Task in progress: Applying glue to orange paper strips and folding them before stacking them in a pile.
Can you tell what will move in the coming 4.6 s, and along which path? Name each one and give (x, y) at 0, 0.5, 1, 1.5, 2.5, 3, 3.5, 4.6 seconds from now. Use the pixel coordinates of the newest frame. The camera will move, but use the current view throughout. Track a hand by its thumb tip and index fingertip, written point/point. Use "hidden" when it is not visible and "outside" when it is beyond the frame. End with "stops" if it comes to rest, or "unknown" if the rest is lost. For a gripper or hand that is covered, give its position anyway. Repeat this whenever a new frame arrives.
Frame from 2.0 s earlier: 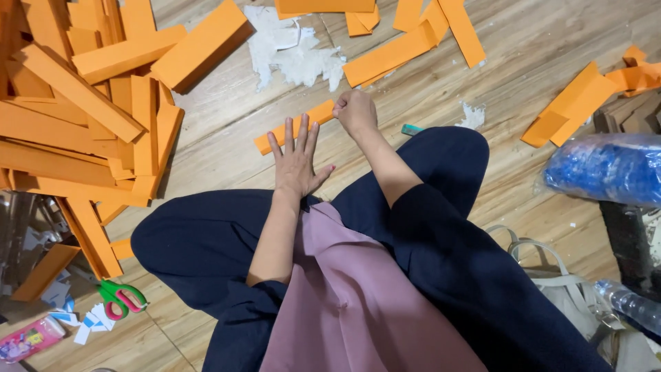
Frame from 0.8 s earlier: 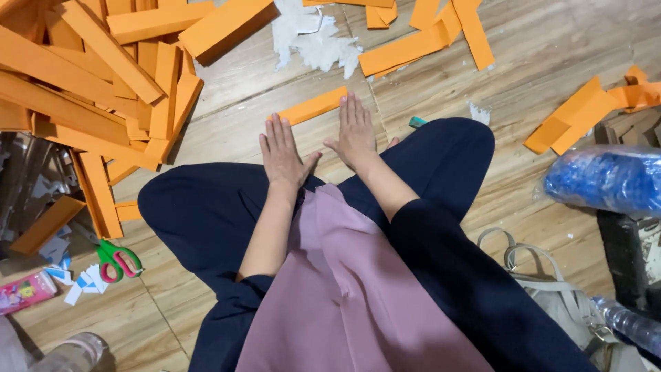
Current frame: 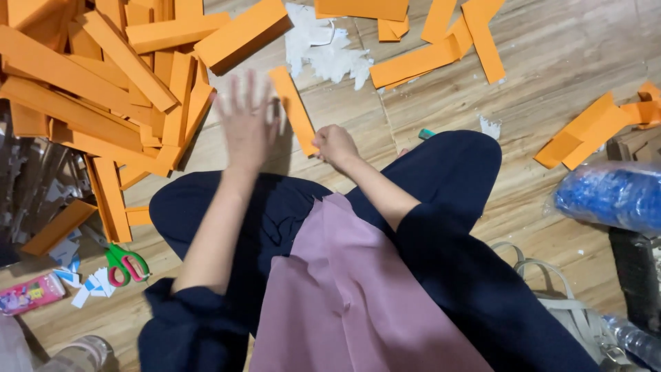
small teal stick-shaped tool: (428, 134) (428, 134) (428, 134) (446, 63) (300, 81) (294, 66) (326, 133) (306, 97)
left hand: (281, 118)/(269, 79) (312, 142)/(298, 101) (317, 156)/(301, 98) (316, 157)/(294, 98) (312, 154)/(284, 96) stops
right hand: (318, 143)/(318, 148) (435, 26)/(420, 30) (451, 139)/(452, 115) (443, 74)/(441, 67) (295, 88)/(290, 78) (301, 76)/(293, 68) (323, 138)/(319, 136) (302, 102)/(305, 101)

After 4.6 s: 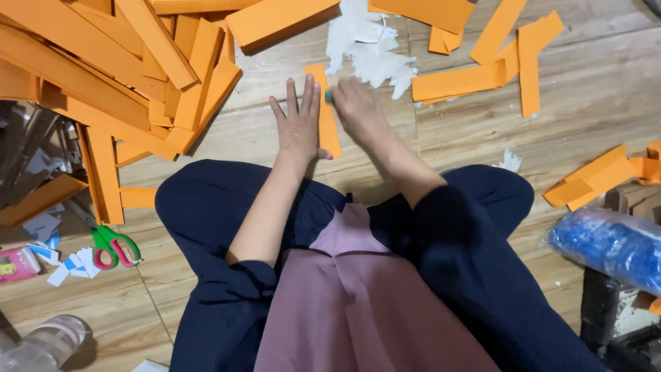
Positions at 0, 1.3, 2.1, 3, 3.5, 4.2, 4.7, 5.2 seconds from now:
orange paper strip: (324, 112) (288, 136) hidden hidden hidden hidden hidden hidden
orange paper strip: (282, 16) (282, 16) (289, 6) outside (314, 69) (352, 151) (350, 147) (348, 146)
small teal stick-shaped tool: (339, 97) hidden (488, 157) stops
left hand: (330, 158)/(315, 87) (281, 135)/(280, 134) (248, 32)/(257, 28) (250, 16)/(254, 19) (336, 124)/(336, 127) (323, 152)/(323, 154) (322, 152)/(321, 154) (317, 152)/(316, 157)
right hand: (334, 101)/(337, 101) (446, 141)/(448, 127) (415, 121)/(420, 122) (412, 116)/(417, 117) (348, 128)/(349, 112) (350, 152)/(344, 143) (343, 150)/(351, 149) (344, 152)/(353, 154)

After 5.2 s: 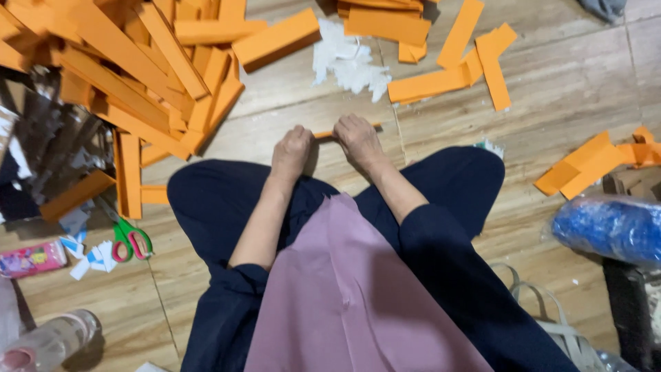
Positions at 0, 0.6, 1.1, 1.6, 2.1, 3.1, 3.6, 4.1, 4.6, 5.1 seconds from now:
left hand: (309, 140)/(307, 143) (311, 140)/(309, 143) (315, 141)/(310, 142) (310, 137)/(307, 137) (309, 137)/(302, 131) (325, 133)/(321, 132) (335, 128)/(333, 128) (344, 127)/(336, 129) stops
right hand: (331, 135)/(340, 137) (333, 137)/(338, 138) (330, 136)/(336, 134) (333, 132)/(335, 129) (331, 129)/(335, 127) (340, 126)/(344, 124) (347, 126)/(351, 123) (357, 124)/(362, 124) (371, 111)/(371, 110) (347, 158)/(350, 131)

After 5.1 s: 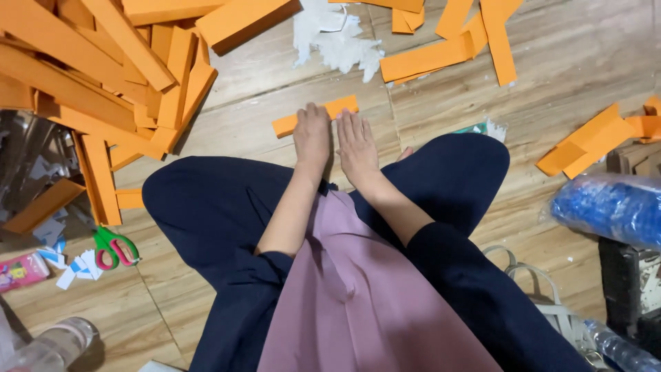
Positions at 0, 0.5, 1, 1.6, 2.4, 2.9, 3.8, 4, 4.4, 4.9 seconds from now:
orange paper strip: (316, 116) (313, 110) (282, 100) (309, 108) (307, 106) (308, 108) (312, 106) (309, 107) (308, 102) (307, 108)
small teal stick-shaped tool: (471, 129) (471, 129) (471, 129) (471, 129) (455, 128) (338, 116) (309, 66) (328, 119) (346, 157) (336, 104)
left hand: (330, 119)/(322, 120) (286, 135)/(285, 133) (257, 102)/(259, 92) (322, 125)/(315, 85) (321, 144)/(309, 84) (319, 143)/(300, 81) (318, 148)/(295, 79) stops
right hand: (338, 147)/(340, 118) (337, 145)/(347, 110) (326, 122)/(330, 119) (339, 139)/(341, 138) (454, 136)/(454, 133) (331, 121)/(337, 120) (308, 67)/(307, 66) (328, 120)/(324, 114) (343, 159)/(339, 154) (323, 111)/(321, 109)

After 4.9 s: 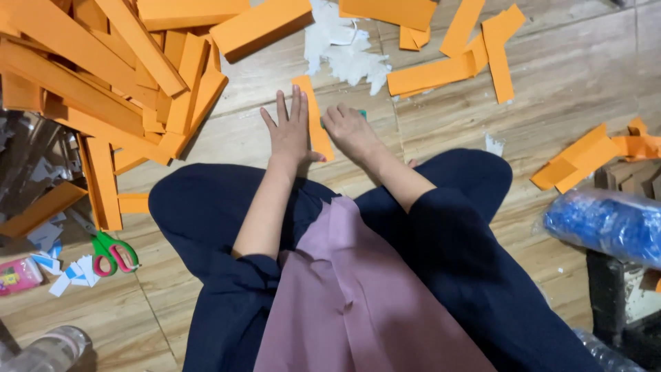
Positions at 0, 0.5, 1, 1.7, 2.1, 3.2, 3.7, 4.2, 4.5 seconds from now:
orange paper strip: (313, 119) (317, 123) (301, 118) (295, 105) (38, 21) (152, 53) stops
orange paper strip: (260, 23) (260, 23) (260, 23) (260, 23) (260, 23) (260, 23) (260, 23) (266, 10) (266, 14)
small teal stick-shaped tool: (345, 117) (316, 67) (382, 146) (417, 140) (441, 135) stops
left hand: (326, 160)/(304, 95) (324, 157)/(303, 90) (308, 138)/(299, 101) (277, 131)/(277, 126) (130, 64)/(129, 10) (253, 137)/(262, 120) (251, 135)/(260, 120) (266, 46)/(259, 23) (237, 34)/(241, 37)
right hand: (331, 122)/(329, 121) (313, 74)/(317, 72) (380, 148)/(377, 142) (416, 121)/(421, 109) (344, 104)/(333, 73) (524, 118)/(467, 130) (452, 100)/(442, 120) (389, 98)/(383, 105) (353, 122)/(358, 127)

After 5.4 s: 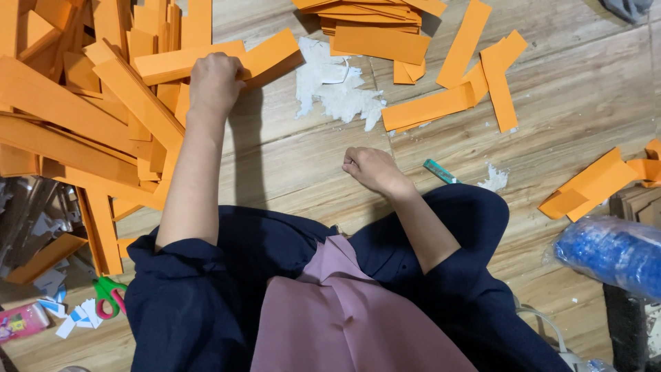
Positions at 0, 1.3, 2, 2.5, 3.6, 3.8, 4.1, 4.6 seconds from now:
orange paper strip: (257, 61) (332, 172) (332, 176) (330, 172) (323, 169) stops
left hand: (241, 84)/(239, 73) (316, 173)/(317, 170) (299, 177)/(297, 181) (302, 185)/(298, 186) (315, 181)/(311, 177) (319, 178)/(313, 177) (318, 176)/(313, 177) (324, 174)/(320, 176)
right hand: (346, 165)/(349, 167) (330, 170)/(329, 164) (323, 178)/(331, 179) (322, 180)/(327, 182) (316, 178)/(317, 176) (330, 178)/(333, 174) (329, 171)/(333, 169) (333, 171)/(336, 169)

